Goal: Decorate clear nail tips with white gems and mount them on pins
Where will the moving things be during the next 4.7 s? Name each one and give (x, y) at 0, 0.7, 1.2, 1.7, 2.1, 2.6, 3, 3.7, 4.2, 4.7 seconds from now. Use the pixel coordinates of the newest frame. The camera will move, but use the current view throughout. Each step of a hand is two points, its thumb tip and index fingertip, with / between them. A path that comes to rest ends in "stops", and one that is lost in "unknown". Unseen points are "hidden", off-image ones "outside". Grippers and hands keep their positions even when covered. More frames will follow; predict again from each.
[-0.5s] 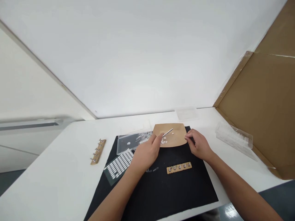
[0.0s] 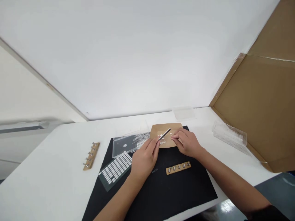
clear nail tip: (172, 138) (163, 131) (163, 132) (165, 131) (163, 132) (164, 132) (162, 138) (161, 135) (161, 133) (165, 129)
right hand: (173, 138)/(174, 140) (164, 132)/(165, 134) (164, 132)/(166, 136) (166, 131)/(168, 135) (165, 133)/(167, 137) (166, 132)/(167, 136) (165, 135)/(166, 138) (163, 134)/(164, 138) (163, 134)/(165, 137) (167, 130)/(168, 133)

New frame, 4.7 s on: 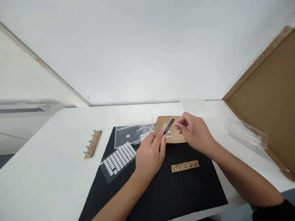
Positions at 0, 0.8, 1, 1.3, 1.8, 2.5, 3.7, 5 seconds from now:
clear nail tip: (174, 123) (170, 131) (170, 135) (171, 138) (169, 135) (170, 128) (172, 129) (169, 129)
left hand: (164, 137)/(165, 128) (163, 137)/(167, 133) (165, 139)/(169, 134) (166, 140)/(170, 136) (165, 138)/(167, 135) (164, 137)/(166, 130) stops
right hand: (176, 124)/(177, 127) (170, 134)/(176, 133) (170, 137)/(175, 135) (170, 141)/(174, 139) (170, 137)/(172, 138) (172, 129)/(172, 129) (173, 130)/(174, 134) (170, 130)/(173, 135)

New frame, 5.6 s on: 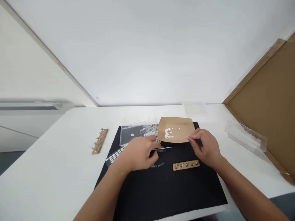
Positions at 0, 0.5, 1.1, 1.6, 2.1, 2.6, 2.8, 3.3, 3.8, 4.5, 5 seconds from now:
black nail file: (159, 149) (133, 155) stops
clear nail tip: (188, 137) (178, 150) (181, 155) (178, 155) (178, 166) stops
left hand: (154, 152)/(158, 152) (176, 150)/(178, 152) (181, 154)/(181, 157) (179, 157)/(178, 161) (173, 152)/(173, 152) (169, 152)/(168, 157) (169, 152)/(168, 158) (169, 152)/(168, 158) (170, 152)/(168, 158) (167, 149)/(162, 156) (161, 157)/(158, 159)
right hand: (189, 138)/(191, 141) (182, 153)/(187, 160) (179, 159)/(181, 157) (174, 163)/(178, 155) (173, 178)/(178, 163) (172, 176)/(178, 162) (172, 175)/(178, 162) (172, 176)/(177, 162) (172, 174)/(179, 163) (173, 178)/(176, 161) (173, 175)/(177, 165)

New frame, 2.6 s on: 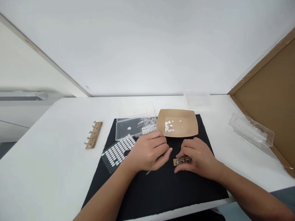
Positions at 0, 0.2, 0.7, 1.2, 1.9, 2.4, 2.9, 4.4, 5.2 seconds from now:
black nail file: (127, 152) (127, 152) (127, 152) (127, 152) (127, 152) (127, 152) (127, 152) (127, 152) (152, 149)
clear nail tip: hidden hidden hidden hidden hidden hidden hidden (192, 143) (187, 136)
left hand: (170, 149)/(169, 154) (169, 148)/(168, 155) (169, 149)/(168, 155) (170, 149)/(168, 154) (167, 146)/(162, 152) (160, 154)/(157, 155) (153, 158)/(154, 163) (161, 151)/(161, 147) (154, 146)/(151, 147)
right hand: (173, 173)/(179, 158) (172, 172)/(178, 157) (173, 173)/(178, 158) (173, 171)/(180, 159) (174, 175)/(177, 157) (174, 171)/(178, 162) (176, 164)/(180, 153) (196, 142)/(192, 147) (191, 137)/(186, 137)

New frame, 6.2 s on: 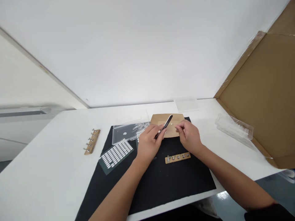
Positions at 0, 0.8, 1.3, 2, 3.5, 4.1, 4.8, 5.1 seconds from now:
black nail file: (164, 126) (161, 126) (161, 127) (160, 124) (160, 125) (160, 122) (158, 126) (160, 137)
clear nail tip: (176, 127) (166, 124) (165, 125) (163, 120) (164, 125) (163, 124) (162, 128) (167, 121)
left hand: (166, 129)/(166, 127) (162, 130)/(165, 127) (162, 131)/(165, 128) (161, 129)/(165, 127) (161, 130)/(164, 128) (160, 129)/(163, 127) (160, 131)/(163, 128) (158, 142)/(163, 135)
right hand: (176, 125)/(178, 129) (167, 121)/(170, 126) (166, 122)/(169, 126) (164, 120)/(169, 126) (166, 120)/(169, 125) (166, 120)/(168, 127) (163, 125)/(167, 130) (168, 119)/(172, 123)

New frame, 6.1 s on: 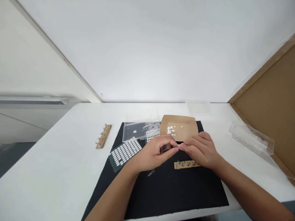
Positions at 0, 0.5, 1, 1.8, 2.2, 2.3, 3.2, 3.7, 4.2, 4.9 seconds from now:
clear nail tip: (179, 146) (182, 149) (186, 153) (188, 158) (185, 163) stops
left hand: (178, 148)/(178, 151) (183, 148)/(182, 150) (187, 156)/(184, 150) (181, 150)/(179, 151) (182, 155)/(180, 156) (181, 155)/(180, 157) (183, 161)/(179, 169) (185, 164)/(180, 171) (184, 166)/(180, 172) (152, 166)/(151, 162)
right hand: (183, 146)/(186, 151) (184, 152)/(189, 159) (182, 155)/(190, 155) (184, 169)/(190, 155) (182, 177)/(189, 161) (181, 175)/(189, 161) (181, 176)/(187, 161) (180, 173)/(187, 162) (179, 167)/(187, 162) (183, 167)/(185, 157)

